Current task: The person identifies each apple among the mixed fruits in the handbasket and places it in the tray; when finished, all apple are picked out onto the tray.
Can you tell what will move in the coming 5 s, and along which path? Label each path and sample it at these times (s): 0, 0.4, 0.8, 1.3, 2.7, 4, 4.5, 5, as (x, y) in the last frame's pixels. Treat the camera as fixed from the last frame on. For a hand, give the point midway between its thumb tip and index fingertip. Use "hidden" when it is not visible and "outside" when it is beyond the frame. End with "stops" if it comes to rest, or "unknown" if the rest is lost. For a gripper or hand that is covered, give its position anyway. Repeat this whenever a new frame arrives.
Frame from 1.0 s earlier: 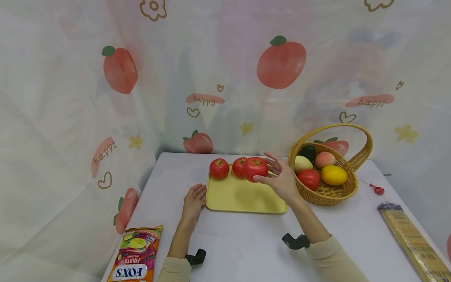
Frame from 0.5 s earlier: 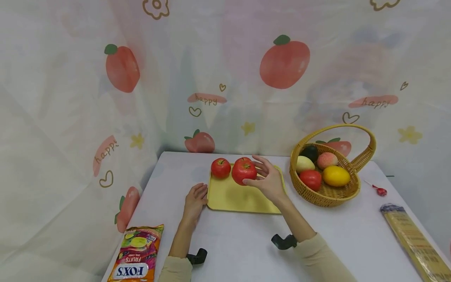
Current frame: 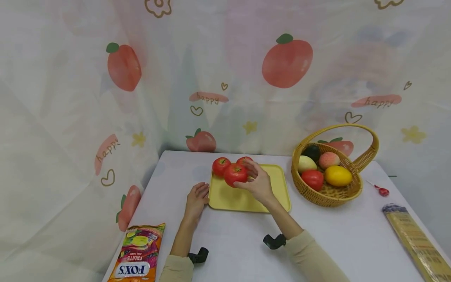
red apple: (235, 175) (229, 179) (226, 181) (224, 184) stops
right hand: (247, 171) (239, 174) (236, 176) (234, 180) (260, 165) (303, 153) (313, 161) (325, 165)

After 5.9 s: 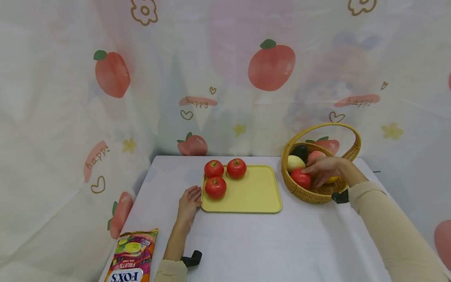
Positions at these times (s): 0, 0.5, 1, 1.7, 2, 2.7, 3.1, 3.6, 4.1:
red apple: (301, 179) (300, 178) (301, 178) (302, 175) (304, 174) (308, 168) (308, 165) (303, 166) (292, 169)
right hand: (310, 169) (310, 171) (310, 173) (311, 165) (314, 163) (318, 160) (319, 157) (315, 157) (303, 162)

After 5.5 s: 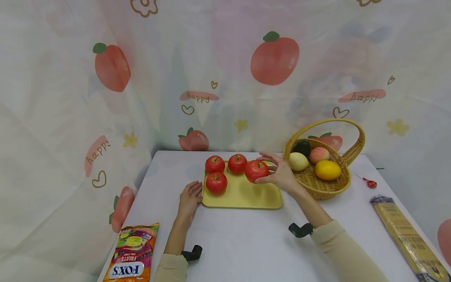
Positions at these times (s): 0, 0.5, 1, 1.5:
red apple: (256, 172) (249, 173) (245, 177) (242, 182)
right hand: (265, 166) (257, 168) (254, 172) (251, 177)

